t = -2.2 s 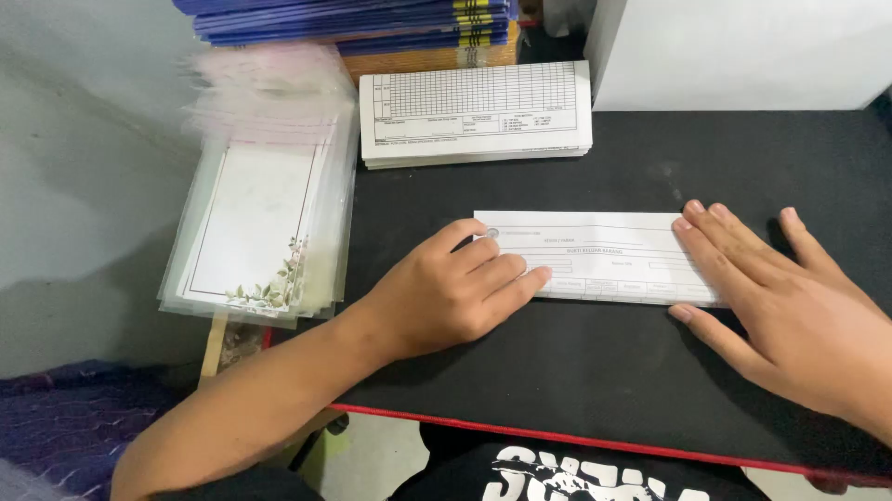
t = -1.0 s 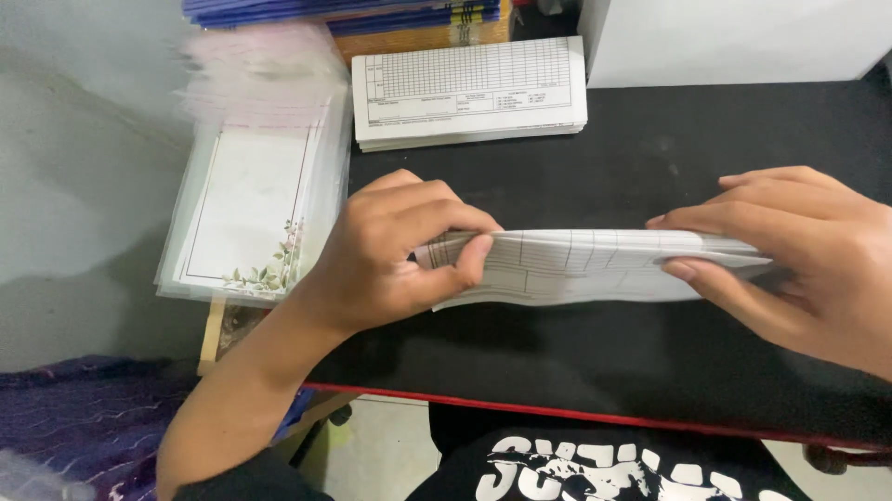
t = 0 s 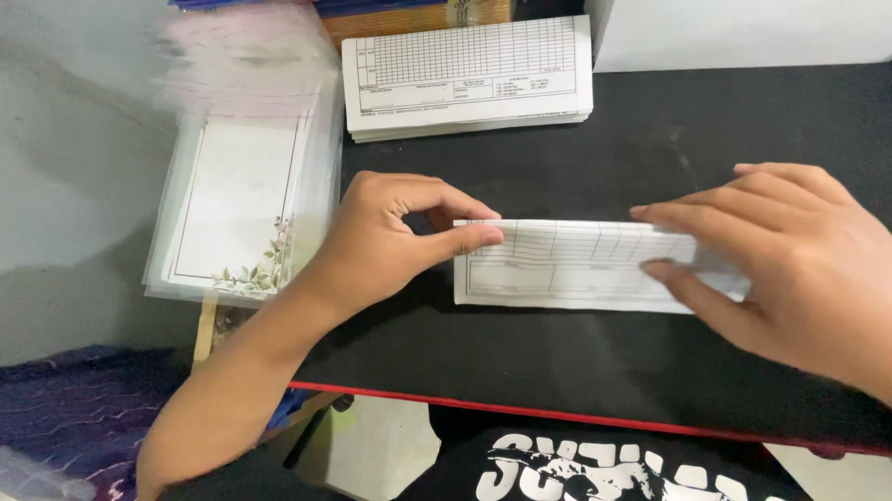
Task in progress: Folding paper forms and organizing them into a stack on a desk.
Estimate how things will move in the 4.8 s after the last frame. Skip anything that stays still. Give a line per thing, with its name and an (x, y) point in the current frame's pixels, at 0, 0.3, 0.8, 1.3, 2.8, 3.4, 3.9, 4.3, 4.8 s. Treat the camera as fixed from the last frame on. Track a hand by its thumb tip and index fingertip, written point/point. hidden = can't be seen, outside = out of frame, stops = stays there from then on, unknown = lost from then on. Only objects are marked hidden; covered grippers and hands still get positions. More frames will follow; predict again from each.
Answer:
white printed form with table grid: (596, 262) (599, 283) (634, 313) (594, 292) (539, 231) (568, 239) (560, 239) stops
left hand: (500, 237)/(496, 227) (505, 265)/(514, 237) (514, 275)/(516, 267) (491, 269)/(488, 268) (419, 227)/(418, 205) (405, 205)/(425, 200) (481, 211)/(475, 144) (533, 287)/(540, 195) (533, 291)/(518, 186)
right hand: (655, 273)/(644, 215) (643, 273)/(614, 237) (655, 295)/(650, 288) (649, 273)/(638, 269) (719, 199)/(700, 177) (744, 172)/(722, 157) (633, 212)/(620, 150) (565, 292)/(558, 188) (564, 291)/(560, 188)

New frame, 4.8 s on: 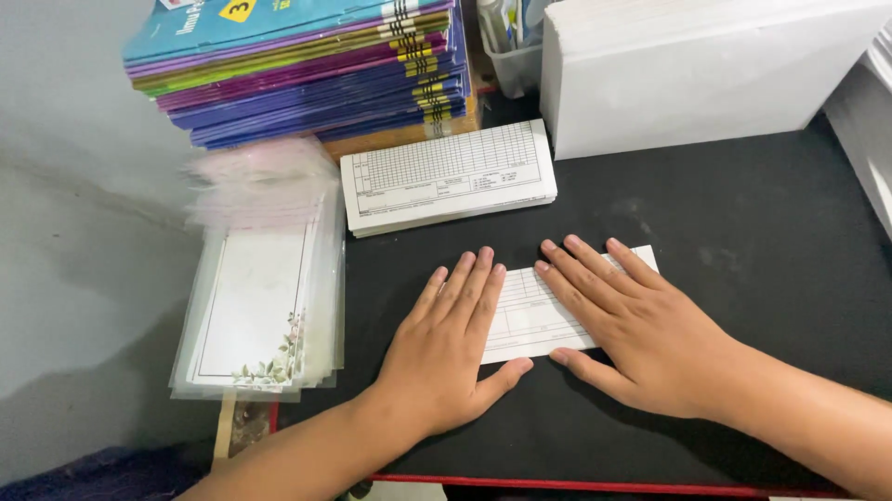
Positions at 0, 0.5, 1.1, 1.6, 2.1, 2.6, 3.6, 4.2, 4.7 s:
white printed form with table grid: (544, 309) (548, 312) (553, 318) (539, 322) (541, 332) (432, 188) (450, 178) (448, 177) (446, 171)
left hand: (528, 361)/(501, 267) (502, 360)/(488, 277) (518, 341)/(495, 271) (509, 339)/(490, 277) (475, 316)/(469, 305) (365, 169)/(373, 150) (483, 221)/(472, 163) (558, 210)/(588, 187) (569, 178)/(555, 191)
right hand: (555, 360)/(536, 268) (610, 349)/(603, 251) (628, 355)/(616, 256) (576, 377)/(544, 302) (616, 302)/(596, 264) (600, 341)/(588, 236) (601, 348)/(578, 262) (601, 353)/(574, 276) (603, 354)/(575, 276)

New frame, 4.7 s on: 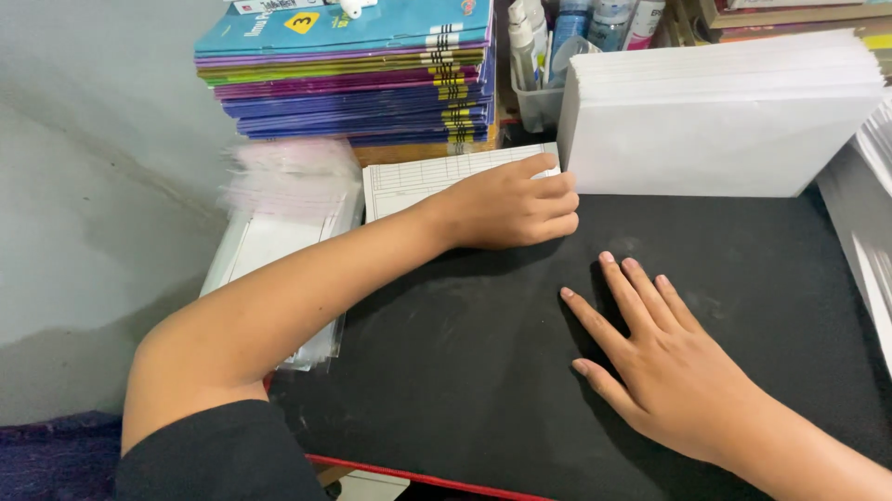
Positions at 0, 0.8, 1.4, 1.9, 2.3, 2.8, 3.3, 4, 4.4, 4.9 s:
white printed docket form: outside outside outside outside outside (562, 385) (531, 352) (512, 366) (515, 353) (514, 354)
left hand: (569, 204)/(556, 215) (574, 235)/(582, 215) outside outside outside (445, 413)/(449, 394) (427, 430)/(404, 440) (404, 417)/(370, 348) (477, 412)/(468, 328) (478, 417)/(467, 324)
right hand: (579, 369)/(564, 293) (579, 371)/(571, 295) (576, 376)/(578, 306) (583, 375)/(580, 311) (586, 374)/(580, 313) (670, 413)/(736, 261) (638, 379)/(745, 401) (556, 448)/(524, 346) (556, 431)/(531, 332) (552, 428)/(531, 330)

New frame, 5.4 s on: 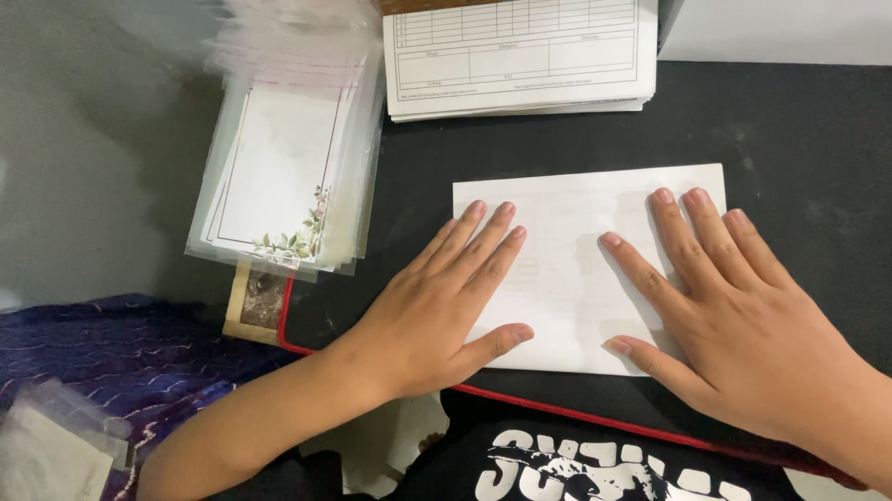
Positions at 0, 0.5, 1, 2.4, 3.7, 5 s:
white printed docket form: (592, 270) (587, 269) (580, 263) (569, 267) (593, 280) (596, 280)
left hand: (529, 334)/(523, 231) (543, 356)/(520, 230) (533, 326)/(515, 229) (583, 473)/(661, 357) (503, 440)/(564, 373) (534, 451)/(591, 382)
right hand: (618, 351)/(604, 237) (616, 346)/(605, 235) (613, 341)/(611, 228) (657, 370)/(643, 270) (730, 448)/(723, 342) (719, 441)/(659, 370)

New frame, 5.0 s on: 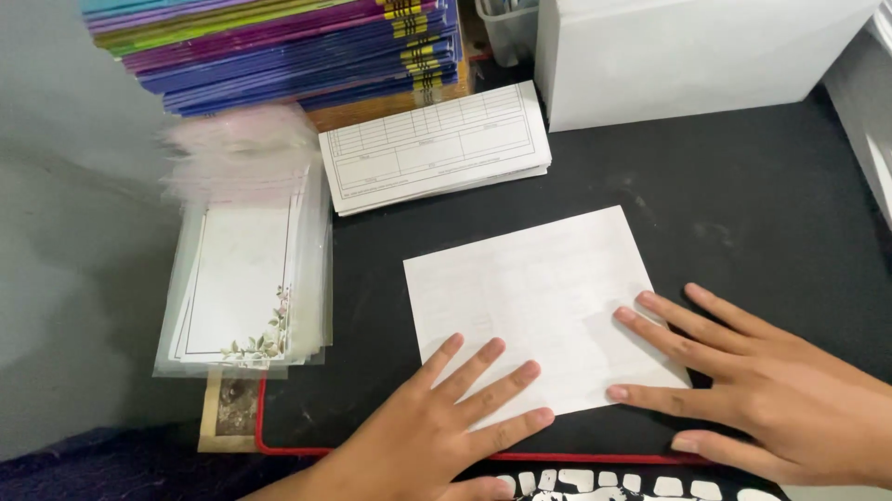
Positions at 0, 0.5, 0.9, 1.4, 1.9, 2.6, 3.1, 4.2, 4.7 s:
left hand: (515, 495)/(551, 414) (446, 441)/(446, 400) (511, 325)/(489, 243) (522, 329)/(483, 243) (522, 327)/(473, 250) (526, 444)/(525, 326) (528, 442)/(521, 329) (528, 363)/(529, 285) (502, 262)/(504, 292)
right hand: (672, 443)/(602, 389) (679, 406)/(651, 357) (543, 320)/(519, 252) (544, 297)/(540, 225) (539, 289)/(556, 245) (621, 349)/(546, 321) (595, 400)/(538, 329) (596, 340)/(551, 294) (624, 307)/(579, 284)

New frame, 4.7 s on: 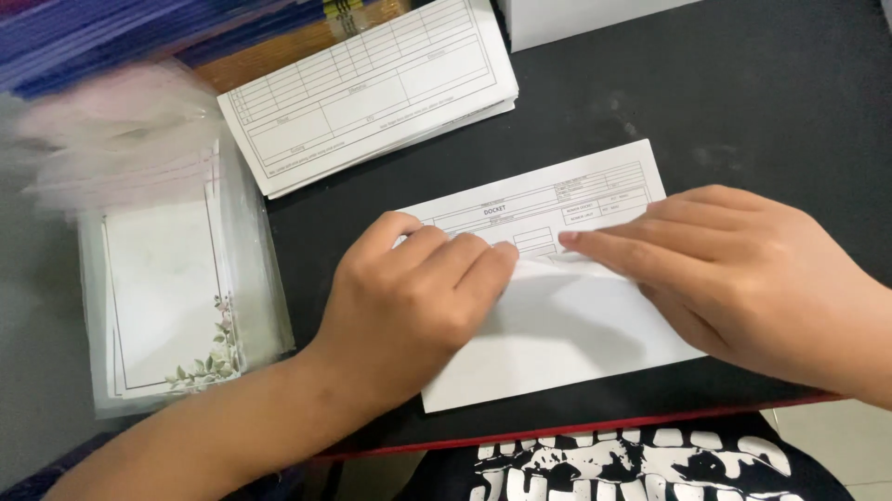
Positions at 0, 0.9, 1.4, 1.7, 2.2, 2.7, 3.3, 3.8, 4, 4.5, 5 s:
white printed docket form: (537, 276) (553, 264) (543, 259) (540, 256) (539, 253) (543, 251) (540, 252) (539, 252) (543, 250) (548, 243) (549, 252)
left hand: (476, 236)/(484, 272) (530, 313)/(537, 294) (529, 379)/(530, 277) (526, 372)/(532, 285) (512, 384)/(555, 322) (519, 355)/(562, 340) (520, 358)/(552, 349) (515, 370)/(509, 372) (512, 384)/(512, 366) (512, 412)/(503, 363) (524, 396)/(499, 371)
right hand: (631, 269)/(574, 247) (626, 282)/(562, 258) (626, 364)/(567, 319) (640, 361)/(581, 333) (653, 363)/(605, 348) (651, 363)/(601, 344) (652, 361)/(600, 346) (663, 374)/(604, 348) (674, 362)/(615, 333) (742, 331)/(693, 306) (731, 351)/(699, 320)

